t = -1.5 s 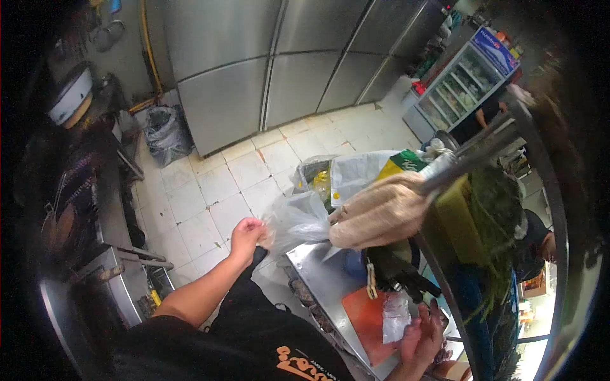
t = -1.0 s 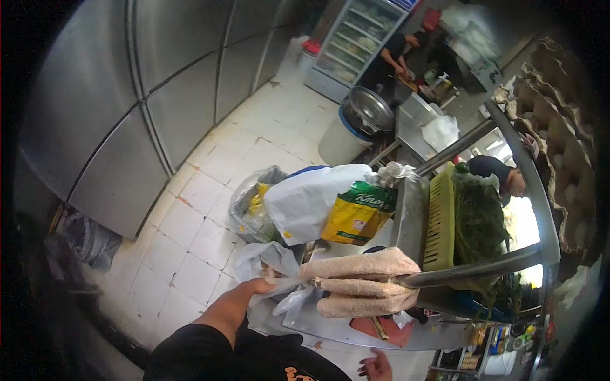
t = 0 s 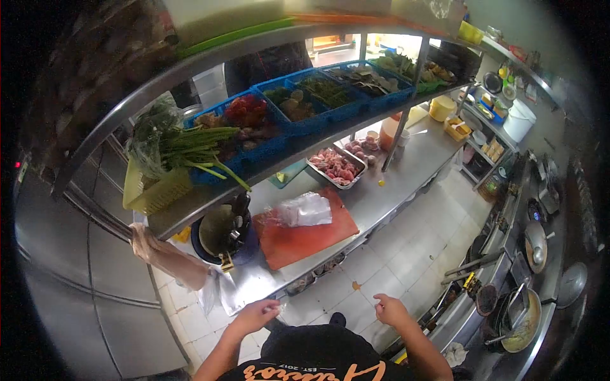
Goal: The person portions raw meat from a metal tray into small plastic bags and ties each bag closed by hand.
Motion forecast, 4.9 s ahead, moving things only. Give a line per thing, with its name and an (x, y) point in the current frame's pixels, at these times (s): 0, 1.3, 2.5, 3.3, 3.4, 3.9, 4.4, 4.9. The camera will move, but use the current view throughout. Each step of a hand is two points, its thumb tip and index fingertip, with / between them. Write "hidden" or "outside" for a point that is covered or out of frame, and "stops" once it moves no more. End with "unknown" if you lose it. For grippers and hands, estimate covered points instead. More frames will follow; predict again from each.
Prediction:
small clear plastic bag: hidden (349, 209) (357, 231) (344, 227) (351, 223) (354, 228) (338, 226) (329, 237)
metal tray of raw meat: (335, 167) (335, 167) (335, 167) (335, 167) (335, 167) (354, 172) (348, 168) (348, 168)
left hand: (278, 313)/(276, 307) (311, 227)/(312, 218) (314, 223)/(315, 223) (329, 232)/(336, 232) (332, 229)/(339, 234) (340, 235)/(348, 237) (326, 231)/(331, 233) (318, 241)/(316, 238)
right hand: (376, 306)/(374, 299) (372, 205)/(370, 208) (381, 221)/(378, 226) (360, 228)/(358, 226) (365, 218)/(360, 213) (371, 177)/(366, 171) (355, 176)/(349, 172) (359, 155)/(357, 156)

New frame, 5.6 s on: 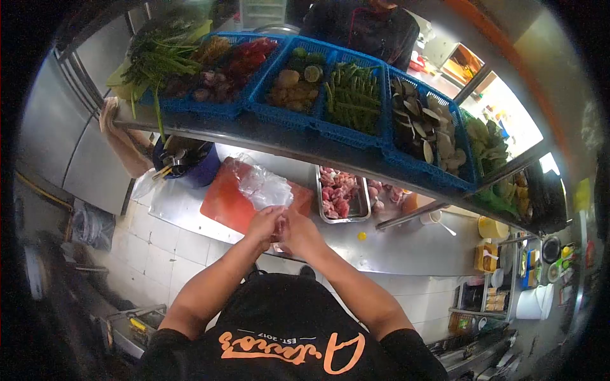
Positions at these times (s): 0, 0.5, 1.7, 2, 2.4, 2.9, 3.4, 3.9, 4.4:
small clear plastic bag: (280, 238) (269, 228) (239, 218) (230, 219) (265, 223) (279, 221) (292, 222) (315, 225) (277, 228)
handful of raw meat pieces: (281, 227) (266, 232) (233, 227) (235, 236) (267, 244) (267, 253) (278, 263) (273, 248) (269, 236)
left hand: (282, 209)/(285, 211) (260, 208)/(264, 208) (233, 204)/(238, 203) (242, 222)/(237, 200) (267, 244)/(272, 245) (270, 236)/(281, 249) (276, 243)/(283, 261) (283, 249)/(274, 250) (273, 224)/(271, 223)
right hand: (283, 230)/(285, 214) (353, 197)/(356, 196) (246, 229)/(248, 210) (225, 217)/(230, 210) (264, 193)/(268, 194) (306, 175)/(306, 176) (318, 173)/(312, 173) (279, 247)/(277, 233) (291, 226)/(294, 227)

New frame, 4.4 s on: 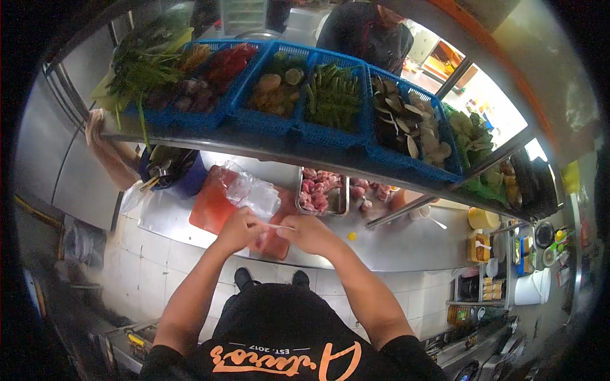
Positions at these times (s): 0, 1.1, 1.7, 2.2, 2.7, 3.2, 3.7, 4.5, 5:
small clear plastic bag: (267, 233) (216, 224) (213, 234) (206, 234) (236, 248) (265, 243) (286, 229) (266, 257) (264, 239)
handful of raw meat pieces: (259, 242) hidden hidden hidden (232, 258) (256, 257) (282, 254) (276, 240) (273, 230)
left hand: (262, 230)/(261, 229) (214, 228)/(216, 224) (205, 239)/(210, 236) (204, 244)/(210, 245) (235, 244)/(237, 247) (277, 253)/(281, 252) (279, 243)/(283, 254) (261, 263)/(257, 265) (258, 237)/(259, 239)
right hand: (280, 230)/(284, 231) (218, 254)/(214, 240) (207, 246)/(213, 241) (208, 247)/(213, 244) (233, 254)/(239, 248) (276, 248)/(277, 245) (290, 208)/(284, 215) (268, 254)/(271, 245) (256, 259)/(251, 266)

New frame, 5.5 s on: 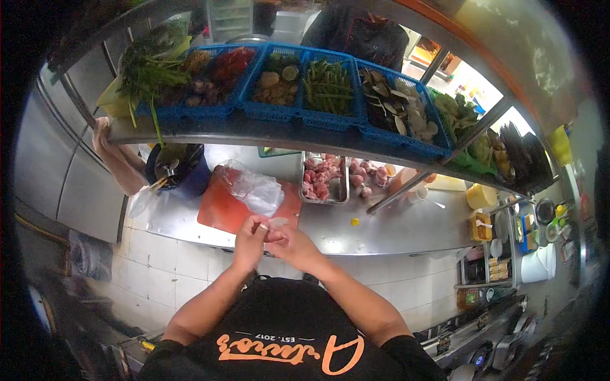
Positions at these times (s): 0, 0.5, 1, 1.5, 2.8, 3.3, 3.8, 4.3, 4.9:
small clear plastic bag: (273, 228) (275, 232) (260, 240) (266, 256) (270, 242) (274, 240) (276, 247) (242, 259) (248, 251)
left hand: (266, 225)/(268, 221) (269, 237)/(272, 239) (265, 249)/(265, 248) (261, 242)/(263, 243) (263, 227)/(266, 235) (262, 225)/(266, 227) (267, 247)/(268, 246) (236, 253)/(236, 252) (240, 246)/(239, 243)
right hand: (270, 239)/(271, 237) (278, 239)/(282, 236) (273, 248)/(273, 243) (264, 248)/(266, 246) (277, 245)/(283, 243) (277, 250)/(283, 248) (295, 237)/(294, 235) (310, 200)/(310, 196) (305, 263)/(301, 258)

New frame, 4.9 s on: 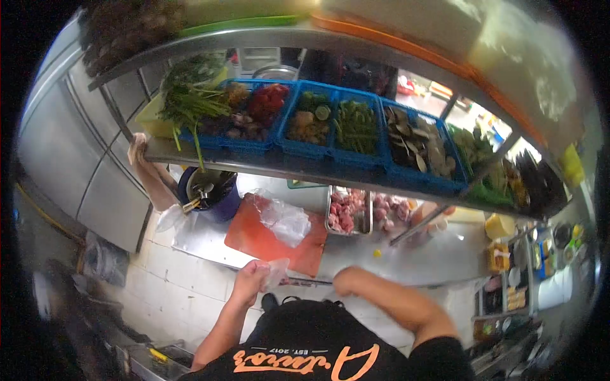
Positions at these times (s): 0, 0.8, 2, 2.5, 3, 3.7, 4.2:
small clear plastic bag: (274, 275) (264, 291) hidden hidden hidden (311, 289) (280, 286)
left hand: (266, 269)/(266, 267) (258, 287)/(257, 285) (323, 302)/(322, 298) unknown
right hand: (328, 289)/(325, 284) (346, 228)/(344, 214) (352, 266)/(350, 263) unknown

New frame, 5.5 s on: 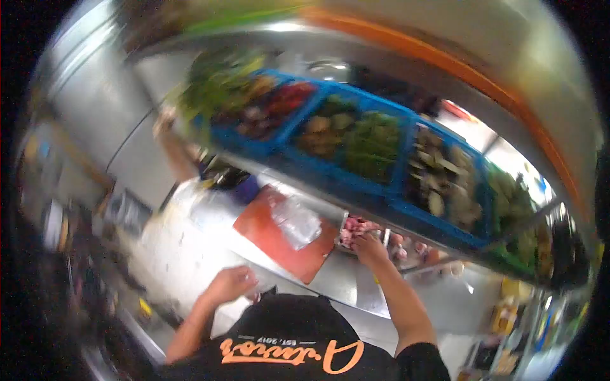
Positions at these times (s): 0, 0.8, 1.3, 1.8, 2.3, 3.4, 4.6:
small clear plastic bag: (257, 284) (217, 268) (207, 274) (281, 258) (287, 267) (275, 253) (281, 275)
handful of raw meat pieces: hidden hidden (356, 234) (332, 257) (290, 260) (269, 254) (279, 277)
left hand: (256, 283)/(251, 279) (212, 266)/(211, 269) (199, 267)/(199, 270) (280, 244)/(287, 242) (294, 244)/(301, 246) (285, 236)/(303, 250) (296, 268)/(298, 276)
right hand: (356, 247)/(356, 244) (365, 244)/(369, 238) (351, 241)/(355, 244) (336, 239)/(330, 242) (289, 250)/(286, 249) (284, 229)/(295, 230) (273, 241)/(291, 244)

